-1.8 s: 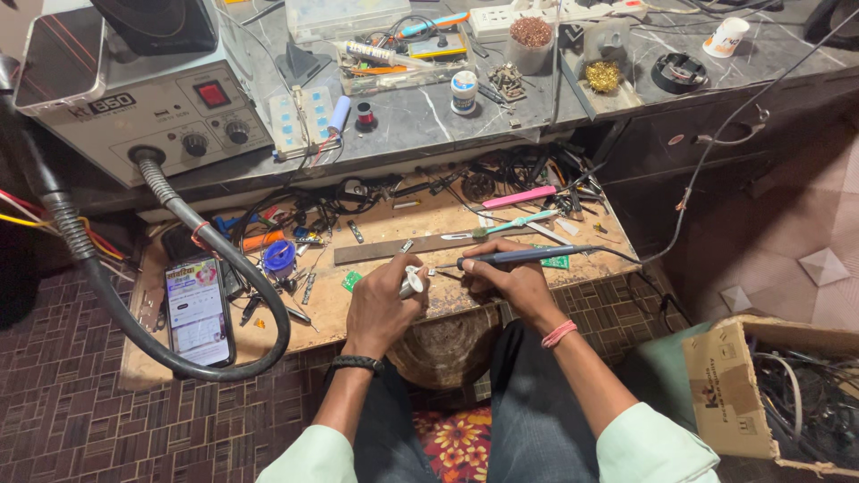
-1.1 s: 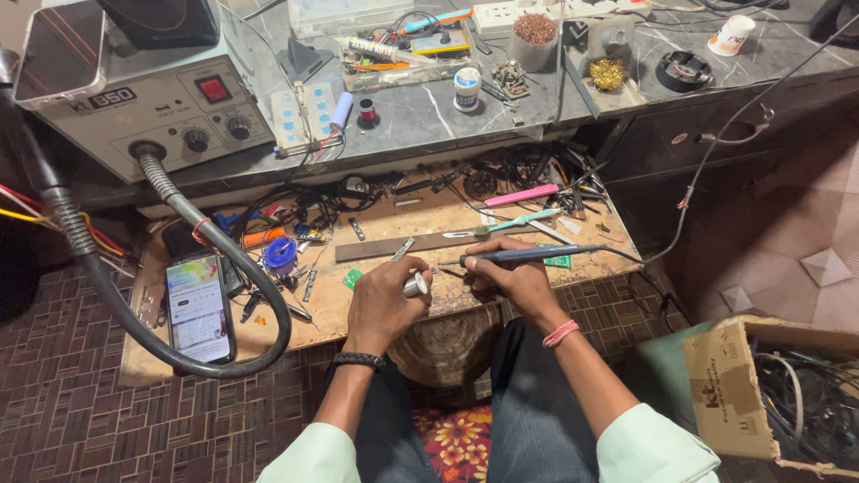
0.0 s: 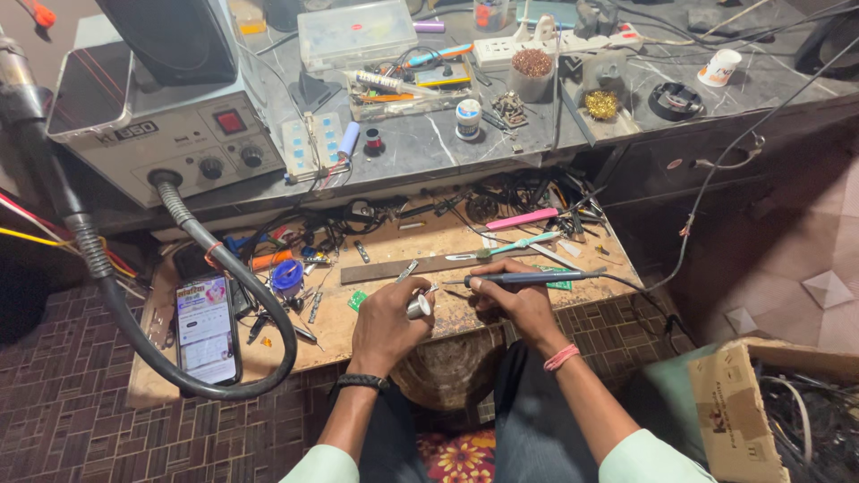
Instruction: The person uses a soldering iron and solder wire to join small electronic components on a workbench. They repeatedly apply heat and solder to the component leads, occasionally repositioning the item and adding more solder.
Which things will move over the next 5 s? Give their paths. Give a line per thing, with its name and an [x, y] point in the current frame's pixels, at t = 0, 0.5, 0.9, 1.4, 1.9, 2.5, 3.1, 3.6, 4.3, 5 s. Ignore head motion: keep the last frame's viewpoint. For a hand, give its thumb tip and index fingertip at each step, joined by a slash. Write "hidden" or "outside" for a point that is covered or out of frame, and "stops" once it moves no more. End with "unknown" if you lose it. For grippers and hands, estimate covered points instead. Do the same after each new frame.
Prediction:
white solder wire spool: [419, 306] [415, 301] [396, 280] [400, 285] [395, 280] [397, 283] [362, 258] [411, 293] [415, 310] [415, 311]
small narrow circuit board: [432, 290] [426, 282] [421, 275] [415, 268] [413, 268] [417, 267] [408, 269] stops
small narrow circuit board: [361, 251] [361, 251] [361, 251] [361, 251] [361, 251] [361, 251] hidden hidden [436, 294] [434, 293]
left hand: [432, 298]/[426, 288] [428, 292]/[421, 287] [402, 270]/[396, 264] [409, 277]/[402, 262] [402, 279]/[399, 267] [411, 275]/[404, 268] [375, 258]/[354, 261] [420, 281]/[414, 278] [432, 302]/[426, 294] [432, 303]/[426, 294]

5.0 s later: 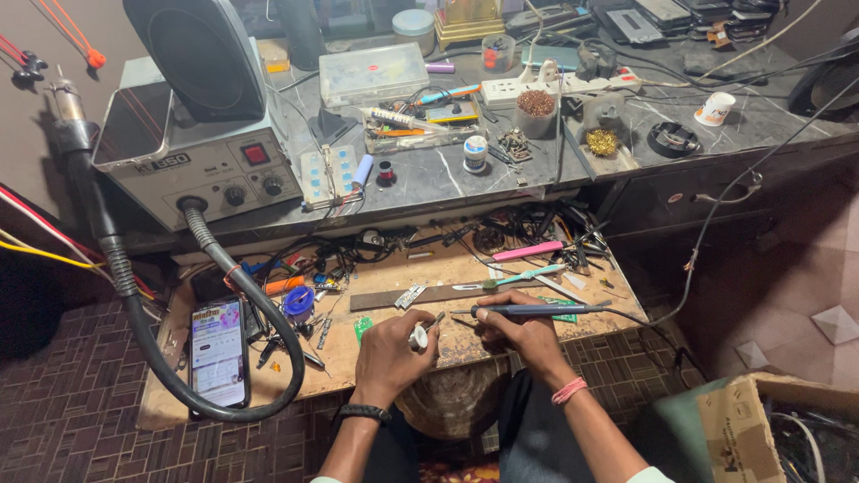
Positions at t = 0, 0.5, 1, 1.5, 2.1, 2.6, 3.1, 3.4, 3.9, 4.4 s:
white solder wire spool: [419, 337] [415, 334] [389, 324] [413, 338] [411, 338] [410, 334] [409, 334] [410, 333] [410, 334] [381, 309]
left hand: [435, 329]/[430, 320] [431, 322]/[427, 312] [410, 307]/[413, 305] [423, 335]/[435, 319] [428, 329]/[429, 320] [432, 326]/[428, 322] [432, 325]/[430, 324] [432, 325]/[429, 324] [431, 325]/[429, 323] [392, 312]/[382, 296]

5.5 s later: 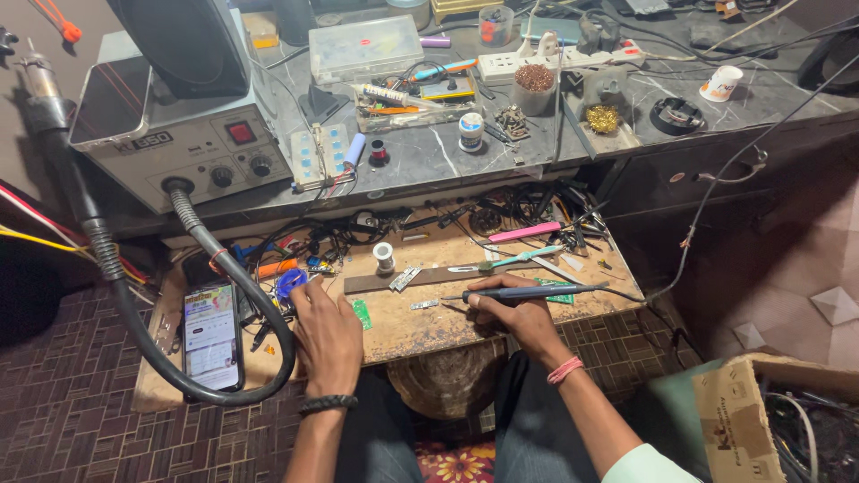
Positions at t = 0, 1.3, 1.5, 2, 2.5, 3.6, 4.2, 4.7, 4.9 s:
left hand: [342, 298]/[317, 281] [377, 289]/[370, 277] [384, 291]/[383, 282] [404, 311]/[398, 294] [426, 299]/[417, 299] [425, 299]/[418, 299] stops

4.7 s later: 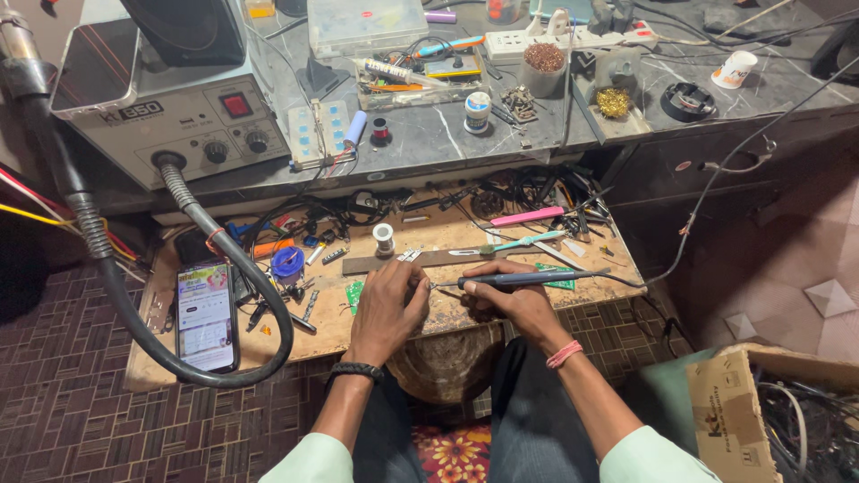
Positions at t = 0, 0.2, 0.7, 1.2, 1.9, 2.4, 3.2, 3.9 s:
blue-grey soldering iron: [522, 278] [520, 278] [520, 278] [519, 289] [517, 299] stops

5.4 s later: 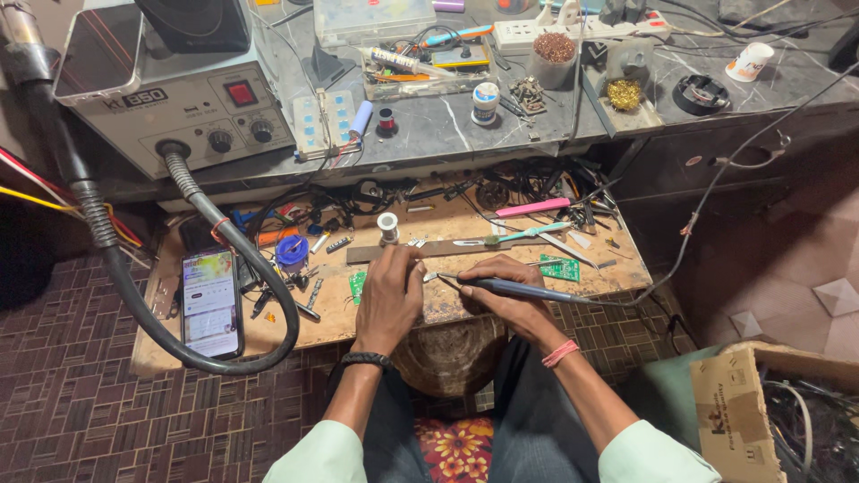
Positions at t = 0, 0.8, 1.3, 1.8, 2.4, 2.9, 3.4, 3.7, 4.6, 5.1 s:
blue-grey soldering iron: [519, 290] [523, 282] [552, 267] [552, 227] [554, 227] [556, 225] [552, 230] [533, 273] [525, 276] [525, 276]
metal tweezers: [452, 284] [456, 275] [489, 272] [502, 271] [503, 273] [505, 272] [492, 274] [461, 289] [455, 286] [456, 283]
left hand: [419, 266]/[417, 259] [374, 247]/[374, 217] [424, 289]/[412, 273] [426, 293]/[420, 286] [426, 292]/[421, 284] stops
right hand: [466, 291]/[464, 276] [473, 281]/[468, 266] [495, 253]/[496, 244] [516, 215]/[516, 203] [521, 215]/[519, 207] [525, 211]/[519, 213] [533, 217]/[518, 224] [482, 275]/[482, 266] [474, 280]/[473, 272] [479, 280]/[474, 271]

